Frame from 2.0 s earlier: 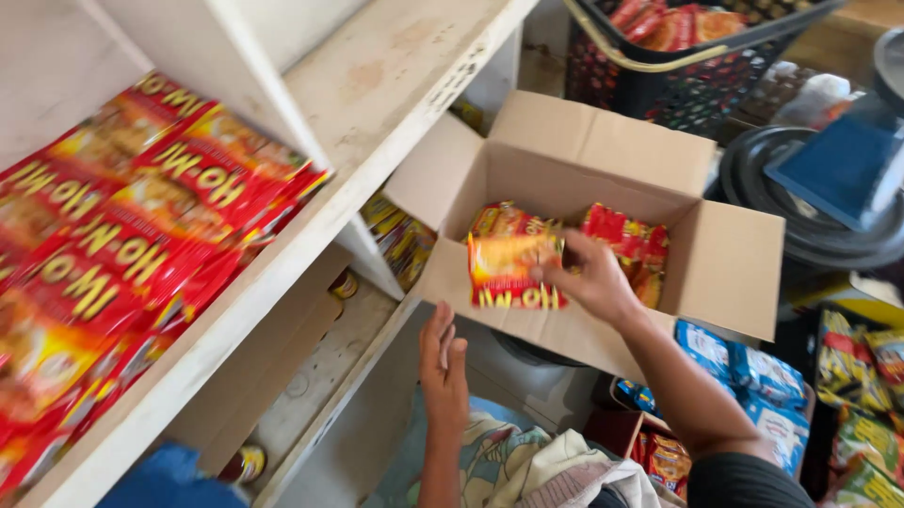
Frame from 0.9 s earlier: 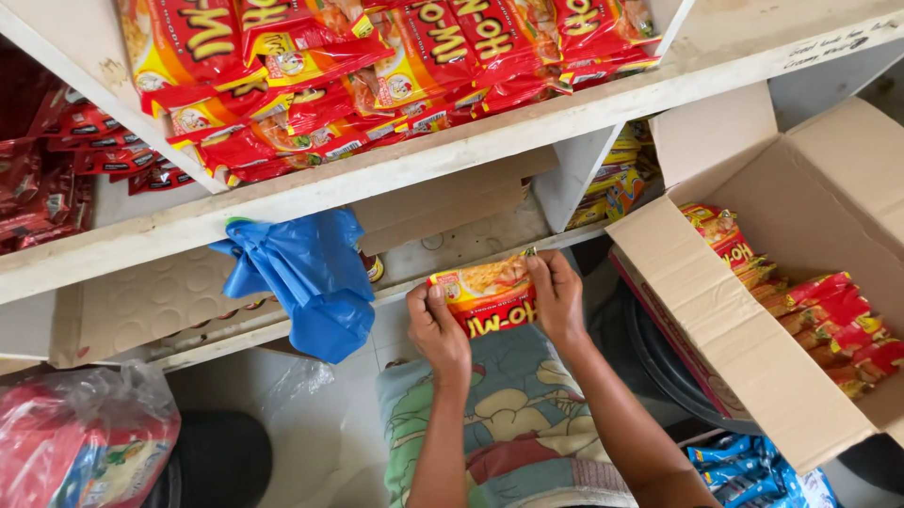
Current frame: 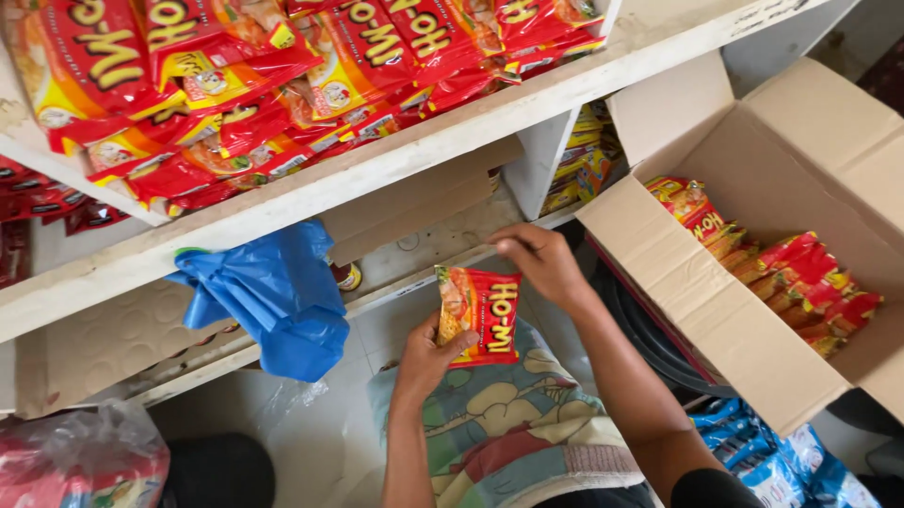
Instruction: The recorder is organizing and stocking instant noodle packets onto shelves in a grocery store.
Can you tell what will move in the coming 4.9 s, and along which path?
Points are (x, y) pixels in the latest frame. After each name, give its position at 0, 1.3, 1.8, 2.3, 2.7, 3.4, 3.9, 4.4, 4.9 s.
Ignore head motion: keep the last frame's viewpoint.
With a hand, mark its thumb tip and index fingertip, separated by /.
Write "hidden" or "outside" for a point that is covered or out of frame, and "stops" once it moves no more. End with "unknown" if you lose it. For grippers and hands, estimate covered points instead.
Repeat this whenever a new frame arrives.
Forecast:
red Ho-Mi noodle packet: (479, 316) (462, 303) (456, 308) (458, 311) (457, 299) (461, 297) (457, 303) (470, 255) (495, 246)
left hand: (476, 336)/(473, 318) (406, 313)/(401, 293) (400, 304)/(400, 301) (403, 303)/(405, 305) (402, 293)/(411, 298) (407, 297)/(412, 303) (401, 299)/(407, 305) (458, 285)/(412, 239) (448, 250)/(412, 188)
right hand: (493, 255)/(488, 248) (508, 263)/(505, 267) (499, 268)/(501, 271) (499, 266)/(503, 269) (496, 263)/(498, 269) (510, 262)/(511, 263) (499, 264)/(503, 269) (527, 218)/(523, 225) (559, 235)/(589, 187)

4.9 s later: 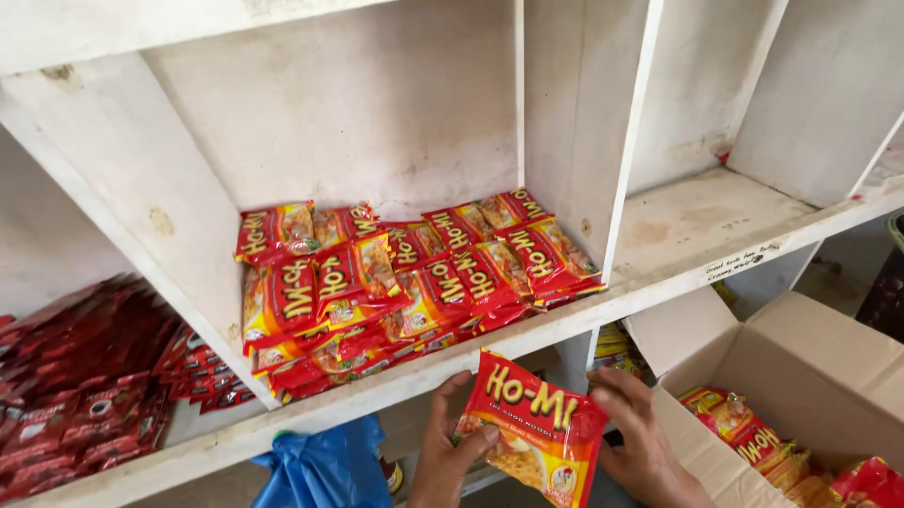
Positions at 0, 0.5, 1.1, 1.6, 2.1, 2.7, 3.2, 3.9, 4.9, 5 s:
red Ho-Mi noodle packet: (534, 428) (489, 266) (403, 243) (409, 246) (394, 236) hidden hidden hidden (408, 220) (408, 220)
red Ho-Mi noodle packet: hidden hidden hidden hidden hidden hidden hidden (815, 440) (521, 471) (501, 482)
left hand: (494, 429)/(467, 376) (452, 242)/(415, 202) (390, 195)/(350, 165) (394, 249)/(396, 243) (415, 247)/(407, 226) outside outside outside (506, 491)/(487, 458) (492, 503)/(463, 474)
right hand: (591, 420)/(606, 378) (532, 292)/(518, 273) (439, 254)/(425, 235) (449, 262)/(431, 245) (592, 337)/(577, 317) (831, 472)/(832, 463) (835, 473)/(836, 463) (829, 443)/(836, 443) (558, 453)/(554, 445) (537, 463)/(538, 457)

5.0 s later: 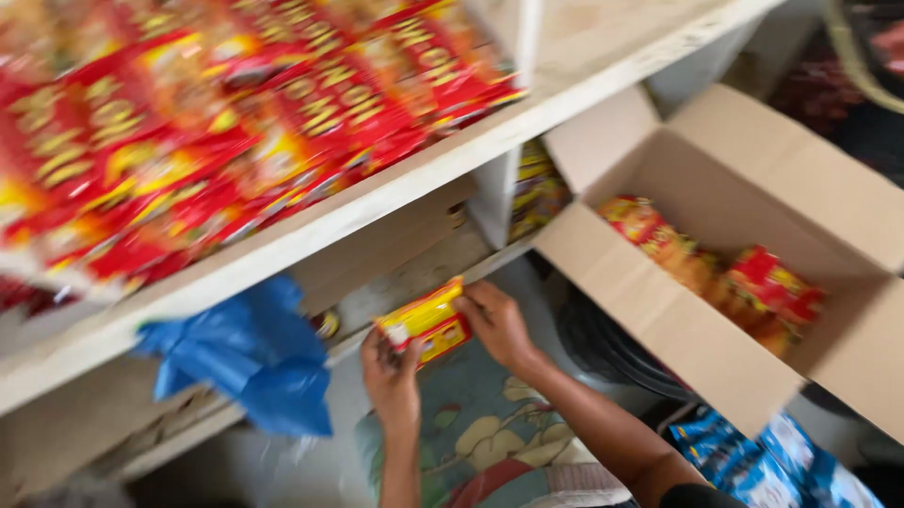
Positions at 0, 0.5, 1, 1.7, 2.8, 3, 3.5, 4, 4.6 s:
red Ho-Mi noodle packet: (424, 325) (421, 342) (427, 342) (445, 341) (444, 340) (454, 338) (448, 331) (447, 344) (448, 350)
left hand: (417, 344)/(386, 324) (378, 350)/(382, 351) (380, 349)/(386, 350) (389, 338)/(401, 341) (392, 337)/(388, 332) (397, 342)/(403, 331) (421, 353)/(413, 341) (403, 343)/(408, 343) (396, 347)/(402, 347)
right hand: (458, 303)/(458, 297) (446, 323)/(446, 310) (454, 307)/(456, 299) (475, 284)/(476, 295) (473, 296)/(473, 286) (483, 298)/(471, 290) (475, 314)/(474, 307) (474, 306)/(475, 309) (481, 307)/(478, 310)

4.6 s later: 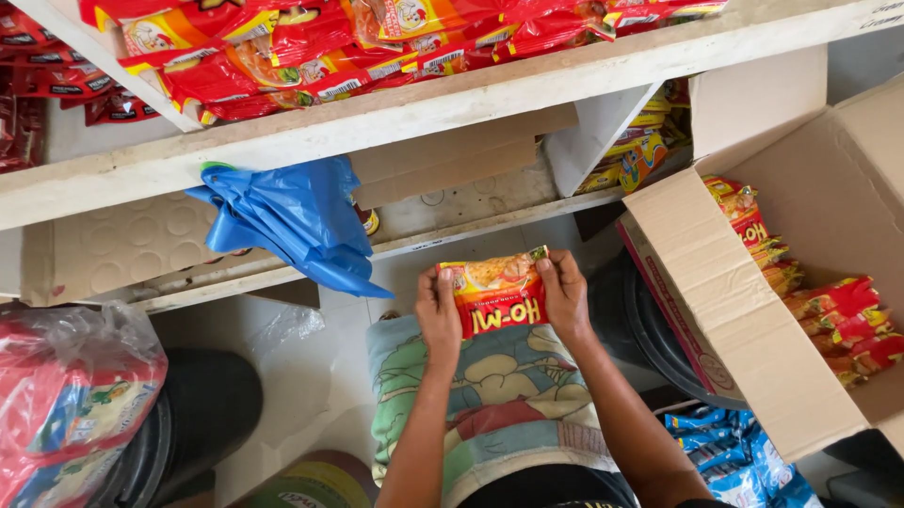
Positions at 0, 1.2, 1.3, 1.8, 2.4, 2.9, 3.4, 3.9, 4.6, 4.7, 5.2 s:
red Ho-Mi noodle packet: (496, 294) (482, 266) (479, 261) (497, 214) (520, 108) outside outside outside outside outside hidden
left hand: (446, 274)/(449, 277) (420, 257)/(429, 257) (414, 255)/(425, 254) (468, 242)/(447, 195) (501, 163)/(475, 124) outside outside outside outside outside (554, 299)/(568, 295)
right hand: (544, 261)/(538, 264) (537, 244)/(533, 244) (538, 231)/(539, 232) (531, 151)/(537, 145) (555, 168)/(590, 80) outside outside outside outside outside (898, 251)/(880, 243)

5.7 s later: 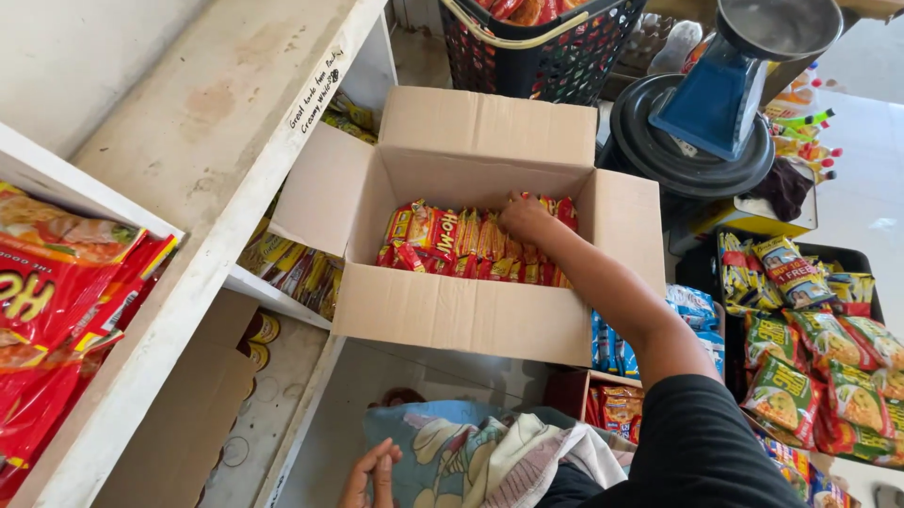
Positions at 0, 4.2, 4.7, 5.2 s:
left hand: (386, 459)/(388, 445) outside outside outside
right hand: (511, 230)/(511, 231) (238, 465)/(245, 460) (228, 444)/(243, 443) (230, 432)/(240, 440)

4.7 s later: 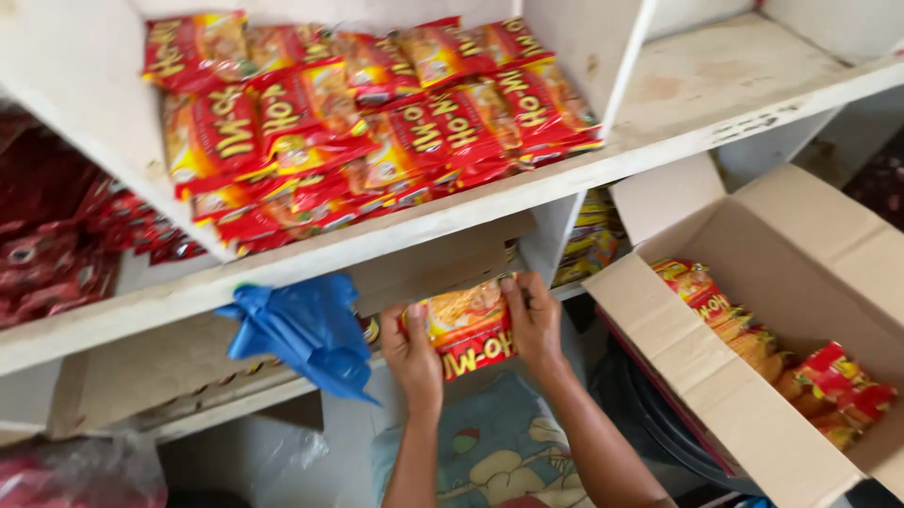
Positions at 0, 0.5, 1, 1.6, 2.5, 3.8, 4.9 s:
red Ho-Mi noodle packet: (465, 329) (465, 307) (470, 346) (463, 346) (473, 337) (481, 360) (473, 364)
left hand: (414, 309)/(417, 311) (418, 310)/(427, 318) (442, 367)/(431, 329) (460, 368)/(446, 340) (409, 359)/(423, 334) (432, 348)/(440, 358) (429, 363)/(435, 372)
right hand: (507, 285)/(510, 293) (517, 280)/(514, 290) (499, 307)/(502, 306) (498, 313)/(503, 310) (522, 305)/(515, 310) (515, 316)/(513, 329) (512, 339)/(510, 343)

